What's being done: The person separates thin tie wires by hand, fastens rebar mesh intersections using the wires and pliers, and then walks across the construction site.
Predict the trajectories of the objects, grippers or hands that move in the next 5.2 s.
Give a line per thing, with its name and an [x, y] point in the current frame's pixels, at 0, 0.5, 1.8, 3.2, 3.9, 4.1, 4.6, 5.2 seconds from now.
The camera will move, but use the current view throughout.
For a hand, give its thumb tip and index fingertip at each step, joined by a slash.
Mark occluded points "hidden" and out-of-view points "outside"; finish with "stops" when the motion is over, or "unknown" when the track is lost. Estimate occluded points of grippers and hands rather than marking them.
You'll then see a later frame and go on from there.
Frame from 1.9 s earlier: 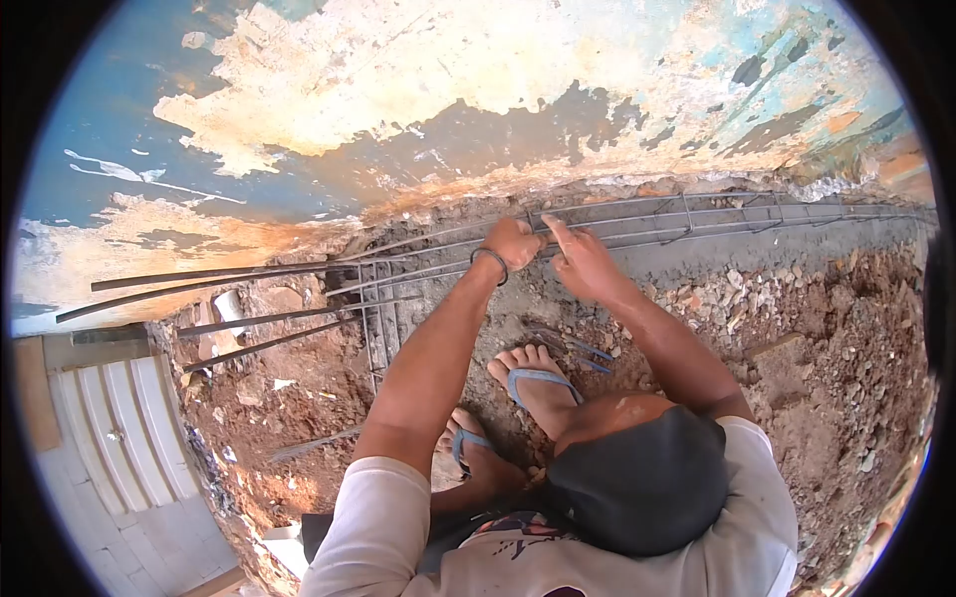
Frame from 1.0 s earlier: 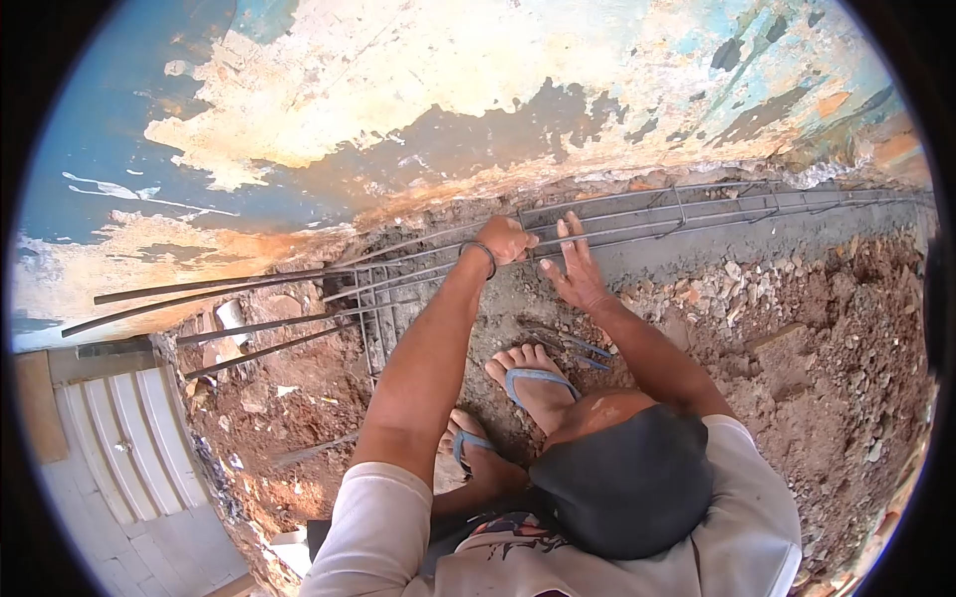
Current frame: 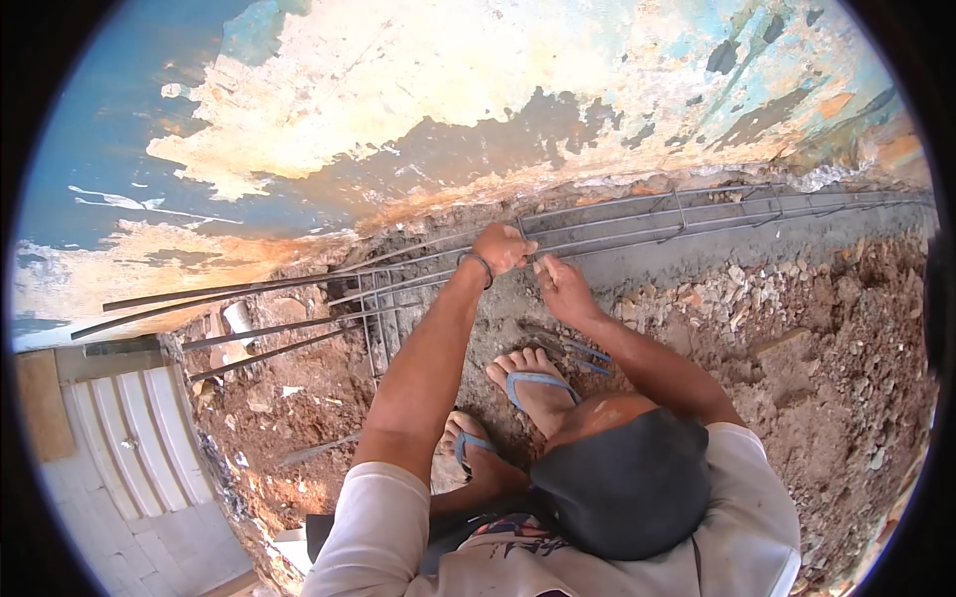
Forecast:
blue-handled pliers: [577, 352] [577, 352] [577, 352] [577, 352] [577, 352] [574, 343] [565, 311] [543, 245]
thin tie wire: [533, 258] [533, 260] [539, 256] [533, 247] [523, 239] stops
left hand: [535, 247]/[522, 255] [517, 274]/[519, 257] [525, 256]/[520, 255] [518, 264]/[517, 261] [511, 268]/[507, 258] [514, 277]/[500, 261] [492, 300]/[498, 302] [491, 260]/[534, 248]
right hand: [539, 266]/[542, 265] [539, 256]/[542, 265] [530, 273]/[534, 277] [542, 254]/[524, 251] [547, 339]/[557, 321] [566, 370]/[572, 353] [562, 365]/[569, 351] [556, 273]/[555, 264]

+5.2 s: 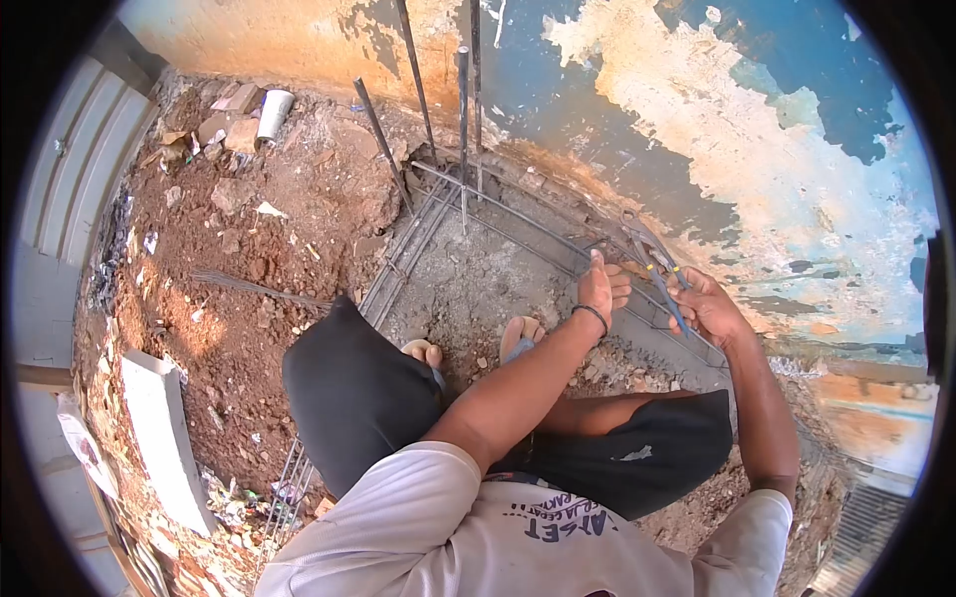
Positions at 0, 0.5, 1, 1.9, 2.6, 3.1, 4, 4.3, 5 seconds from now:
blue-handled pliers: [657, 272] [638, 263] [630, 266] [643, 299] [638, 279] [641, 280] [631, 265] [634, 293] [640, 295]
left hand: [597, 252]/[615, 267] [593, 254]/[593, 260] [590, 252]/[593, 261] [599, 261]/[612, 277] [580, 243]/[585, 261] [575, 245]/[587, 258] [576, 242]/[587, 256] [577, 245]/[587, 258] [601, 262]/[608, 278]
right hand: [673, 292]/[671, 287] [669, 298]/[664, 287] [662, 286]/[659, 278] [647, 309]/[658, 315] [669, 312]/[672, 294] [671, 311]/[674, 282] [667, 287]/[672, 275] [645, 319]/[660, 316] [655, 308]/[657, 314]

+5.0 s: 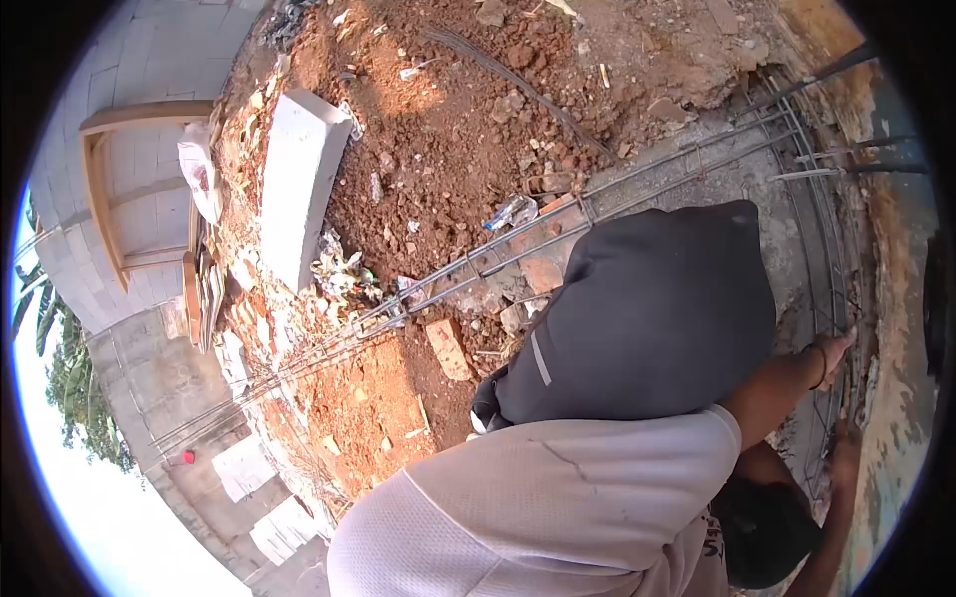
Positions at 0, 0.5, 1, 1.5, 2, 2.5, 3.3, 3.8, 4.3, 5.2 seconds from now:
blue-handled pliers: [857, 397] [859, 407] [851, 413] [860, 401] [861, 408] [860, 412] [777, 393] [756, 352] [727, 306] [727, 306]
bundle of thin tie wires: [523, 85] [523, 85] [523, 85] [523, 85] [523, 85] [523, 85] [523, 85] [523, 85] [566, 86] [777, 136]
left hand: [849, 330]/[838, 342] [858, 357]/[861, 369] [865, 364]/[863, 387] [863, 369]/[861, 380] [871, 368]/[869, 378] [865, 364]/[862, 372] [823, 342]/[807, 325] [737, 283]/[733, 258] [617, 112]/[616, 100] [864, 267]/[860, 207]
right hand: [845, 414]/[840, 416] [852, 438]/[871, 417] [836, 423]/[833, 438] [847, 431]/[854, 427] [858, 434]/[870, 423] [842, 429]/[855, 423] [770, 391]/[768, 384] unknown

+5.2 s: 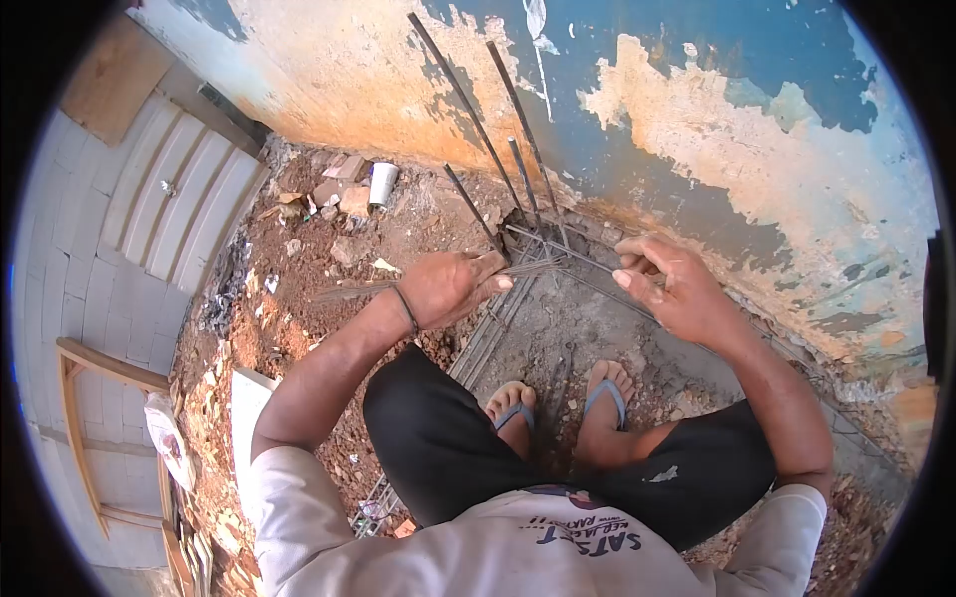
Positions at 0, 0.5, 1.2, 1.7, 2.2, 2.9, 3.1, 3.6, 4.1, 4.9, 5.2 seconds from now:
bundle of thin tie wires: [448, 281] [517, 260] [549, 254] [532, 262] [513, 261] [428, 313] [424, 307] hidden hidden hidden hidden
thin tie wire: hidden hidden hidden hidden [778, 206] [871, 242] [863, 224] [811, 216] [708, 155] [763, 174] [837, 181]
left hand: [500, 287]/[491, 267] [582, 277]/[568, 251] [592, 266]/[570, 256] [604, 270]/[576, 262] [590, 255]/[567, 247] [438, 322]/[432, 317] [444, 325]/[439, 321] [759, 249]/[748, 249] [632, 62]/[644, 61] [692, 171]/[687, 168] [751, 242]/[750, 260]
right hand: [626, 273]/[628, 254] [649, 260]/[647, 253] [665, 237]/[656, 231] [670, 244]/[663, 241] [832, 204]/[826, 201] [896, 251]/[889, 243] [885, 234]/[877, 228] [886, 199]/[871, 193] [760, 237]/[753, 244] [835, 209]/[814, 211] [897, 229]/[883, 230]

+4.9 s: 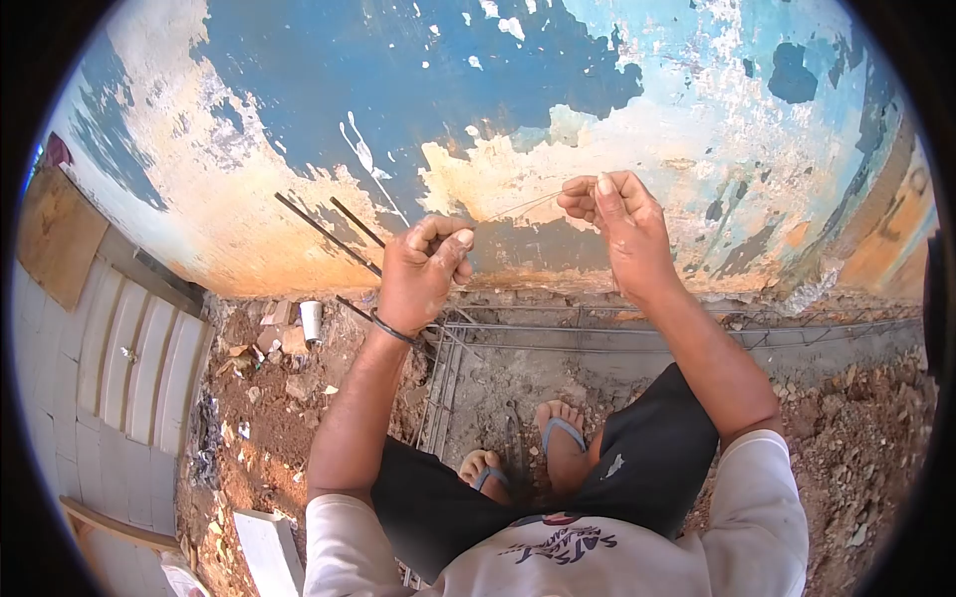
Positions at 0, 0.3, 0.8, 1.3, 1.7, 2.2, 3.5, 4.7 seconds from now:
thin tie wire: [523, 206] [600, 163] [653, 205] [658, 245] [710, 279] [693, 351] [688, 336] [695, 337]
left hand: [469, 236]/[470, 235] [554, 256]/[564, 269] [640, 227]/[658, 233] [640, 256]/[657, 287] [702, 292]/[705, 303] [676, 347]/[674, 346] [687, 327]/[684, 336] [685, 331]/[683, 333]
right hand: [595, 189]/[584, 202] [683, 153]/[669, 166] [691, 148]/[676, 158] [723, 196]/[678, 174] [735, 227]/[716, 219] [717, 349]/[712, 348] [694, 335]/[693, 331] [703, 338]/[699, 343]

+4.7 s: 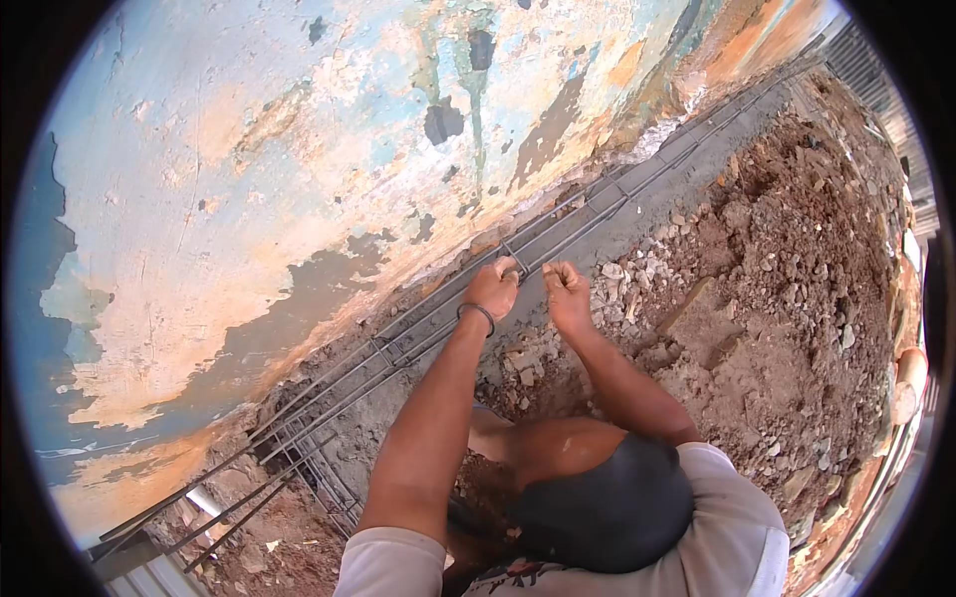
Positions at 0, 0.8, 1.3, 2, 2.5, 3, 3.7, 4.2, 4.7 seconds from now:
thin tie wire: [532, 270] [527, 271] [532, 268] [543, 294] [528, 293] [522, 283] [521, 280] [525, 279] [531, 273]
right hand: [544, 269]/[542, 277] [546, 270]/[533, 265] [549, 260]/[549, 252] [568, 326]/[573, 323] [531, 310]/[546, 308] [530, 290]/[531, 291] [528, 283]/[528, 286] [532, 283]/[533, 281] [535, 287]/[534, 275]

